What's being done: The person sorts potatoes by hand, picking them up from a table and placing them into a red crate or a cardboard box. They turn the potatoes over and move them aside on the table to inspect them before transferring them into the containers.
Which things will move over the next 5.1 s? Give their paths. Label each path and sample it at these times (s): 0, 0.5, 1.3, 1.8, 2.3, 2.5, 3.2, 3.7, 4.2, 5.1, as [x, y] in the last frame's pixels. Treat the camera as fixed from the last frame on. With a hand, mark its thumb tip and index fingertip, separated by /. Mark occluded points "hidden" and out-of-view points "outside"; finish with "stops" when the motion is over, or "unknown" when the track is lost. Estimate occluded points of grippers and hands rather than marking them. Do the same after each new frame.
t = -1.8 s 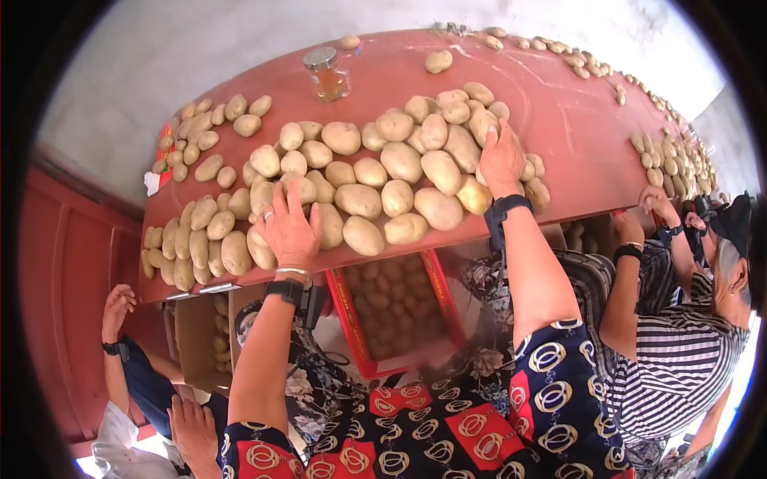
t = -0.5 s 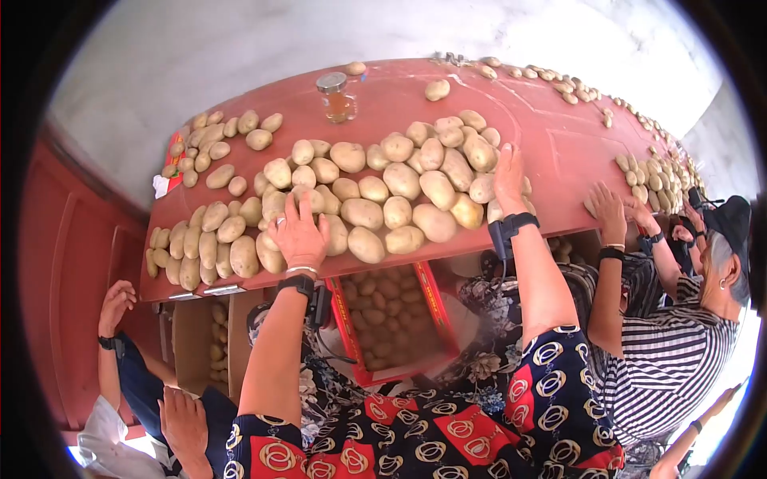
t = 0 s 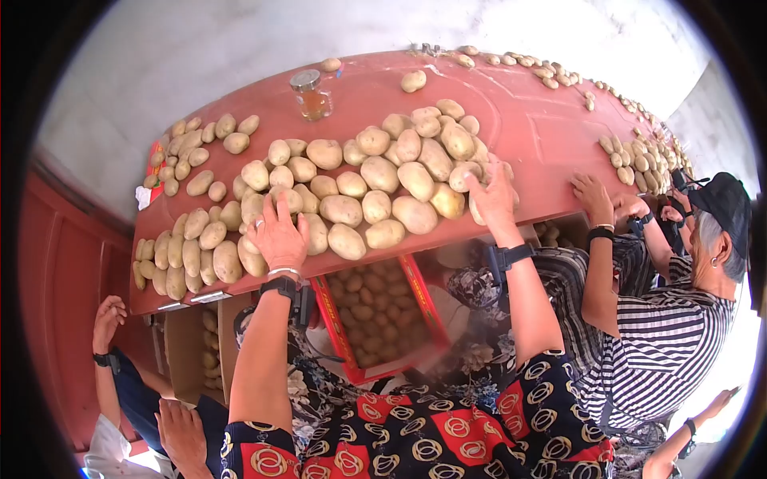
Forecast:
oval tan potato: [465, 176] [471, 178] [337, 163] [309, 178] [282, 192] [272, 198] stops
left hand: [298, 218]/[281, 192] [298, 221]/[281, 195] [298, 218]/[281, 193] [302, 218]/[285, 193] [299, 219]/[285, 195] [299, 219]/[286, 192] [296, 219]/[279, 191] [266, 195]/[260, 201] [194, 246]/[188, 255] [177, 252]/[169, 257]
right hand: [466, 175]/[489, 155] [454, 188]/[473, 159] [324, 185]/[331, 146] [292, 191]/[296, 164] [314, 218]/[305, 200] [336, 240]/[326, 229] [407, 140]/[404, 129] [386, 135]/[385, 136] [386, 140]/[385, 144] [353, 154]/[354, 158]

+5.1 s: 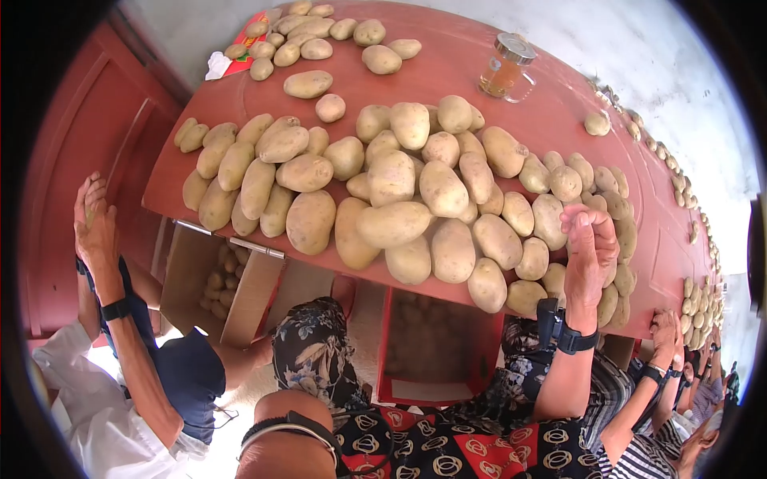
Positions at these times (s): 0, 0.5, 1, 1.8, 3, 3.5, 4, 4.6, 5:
left hand: [413, 470]/outside outside unknown
right hand: [581, 217]/[577, 220] [582, 215]/[579, 218] [583, 214]/[581, 219] [622, 232]/[617, 231] [438, 108]/[441, 101] [444, 108]/[455, 97] [674, 225]/[664, 216] [577, 226]/[594, 197] [604, 210]/[606, 195]

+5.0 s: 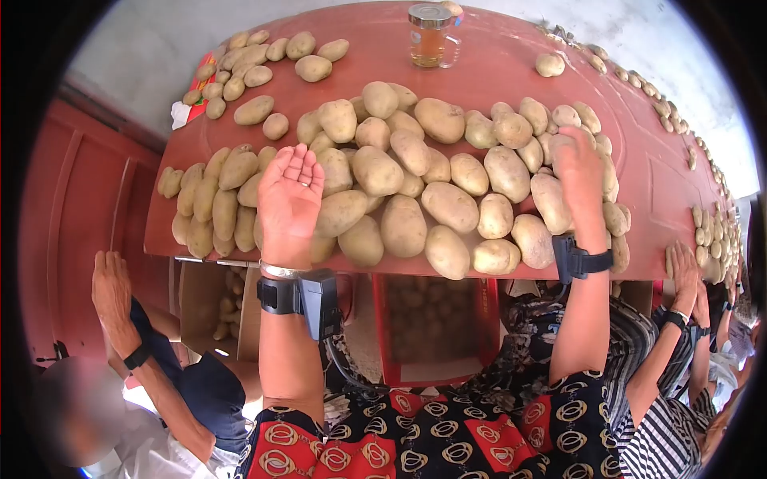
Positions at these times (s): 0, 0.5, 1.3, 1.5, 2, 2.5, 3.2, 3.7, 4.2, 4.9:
reddish-brown potato: [561, 151] [421, 216] [391, 214] stops
long pale potato: [550, 201] [550, 201] [550, 196] [550, 195] [547, 197] [520, 164] [443, 134] stops
rounded tan potato: [512, 129] [512, 129] [512, 129] [512, 129] [512, 129] [512, 129] [512, 129] [512, 129] [498, 132] [442, 187]
left hand: [284, 152]/[286, 149] [296, 146]/[292, 141] [344, 152]/[345, 146] [349, 152]/[347, 147] [357, 151]/[355, 146] [356, 145]/[353, 139] [350, 152]/[346, 145] [336, 153]/[332, 147] stops
right hand: [561, 145]/[562, 130] [411, 222]/[421, 191] [530, 170]/[537, 154] [544, 193]/[559, 174] [546, 215]/[557, 179] [555, 162]/[510, 150] [451, 171]/[442, 136] [505, 156]/[505, 116] [494, 151]/[503, 108] [449, 215]/[463, 177]

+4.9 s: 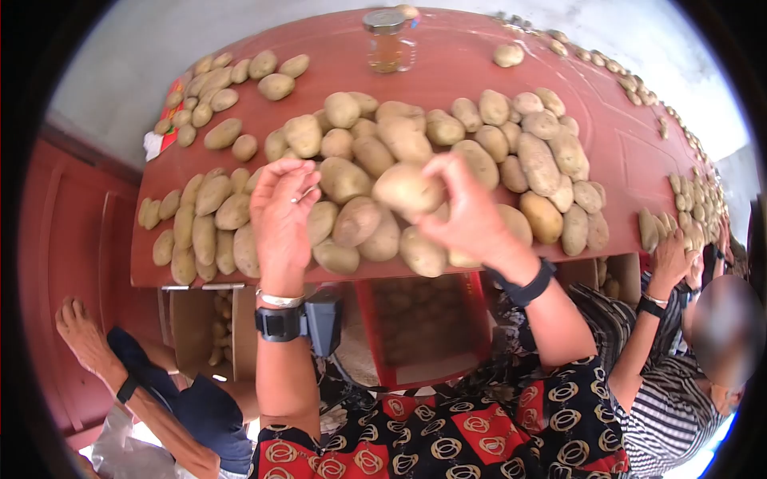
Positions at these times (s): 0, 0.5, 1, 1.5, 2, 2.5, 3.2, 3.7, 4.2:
rounded tan potato: [407, 189] [430, 206] [430, 206] [430, 206] hidden hidden hidden hidden hidden
oblong tan potato: [541, 125] [541, 127] [541, 129] [512, 123] [425, 176] stops
large yellowish potato: [567, 152] [567, 152] [567, 152] [567, 152] [567, 152] [567, 152] [564, 145] [537, 127] [445, 130]
left hand: [297, 170]/[295, 163] [412, 261]/[430, 202] [420, 276]/[438, 239] [425, 269]/[435, 231] [422, 268]/[442, 224] [425, 266]/[449, 212] [425, 268]/[444, 217] stops
right hand: [415, 216]/[425, 178] [506, 138]/[511, 118] [542, 141]/[538, 117] [533, 128]/[533, 114] [443, 186]/[443, 166] [439, 179]/[435, 169] [556, 151]/[575, 137] [552, 130]/[550, 120] [453, 147]/[466, 118]

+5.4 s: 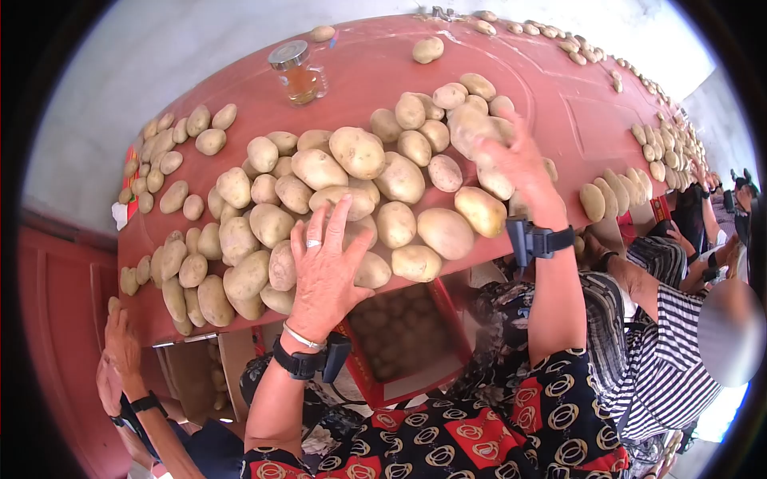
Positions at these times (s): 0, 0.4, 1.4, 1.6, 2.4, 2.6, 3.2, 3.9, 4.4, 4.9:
long mottled potato: [476, 134] [487, 98] hidden hidden hidden hidden [488, 132] [471, 163] stops
small oblong potato: hidden hidden [397, 89] [396, 90] [391, 95] [395, 97] [418, 121] stops
right hand: [480, 140]/[501, 112] [485, 111]/[509, 92] [407, 96]/[396, 73] [394, 97]/[401, 79] [397, 111]/[383, 90] [407, 117]/[386, 90] [480, 165]/[480, 119] [481, 136]/[488, 105] [355, 261]/[360, 248] [311, 300]/[312, 279]

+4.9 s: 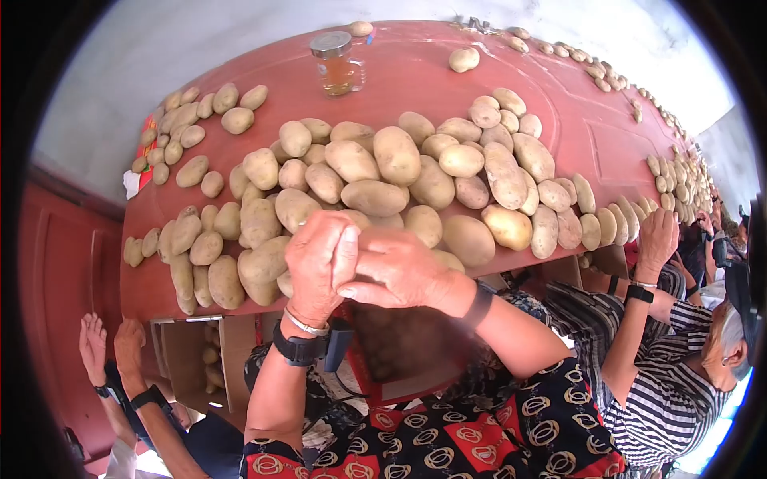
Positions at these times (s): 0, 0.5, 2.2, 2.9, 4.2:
large yellowish potato: [397, 154] [392, 151] [490, 127] stops
left hand: [353, 232]/[354, 228] [358, 236]/[359, 209] [364, 238]/[362, 209] [338, 222]/[336, 206] [361, 264]/[361, 210]
right hand: [341, 291]/[344, 269] [392, 182]/[386, 148] [526, 141]/[512, 117] [389, 210]/[382, 184] [483, 214]/[491, 188]

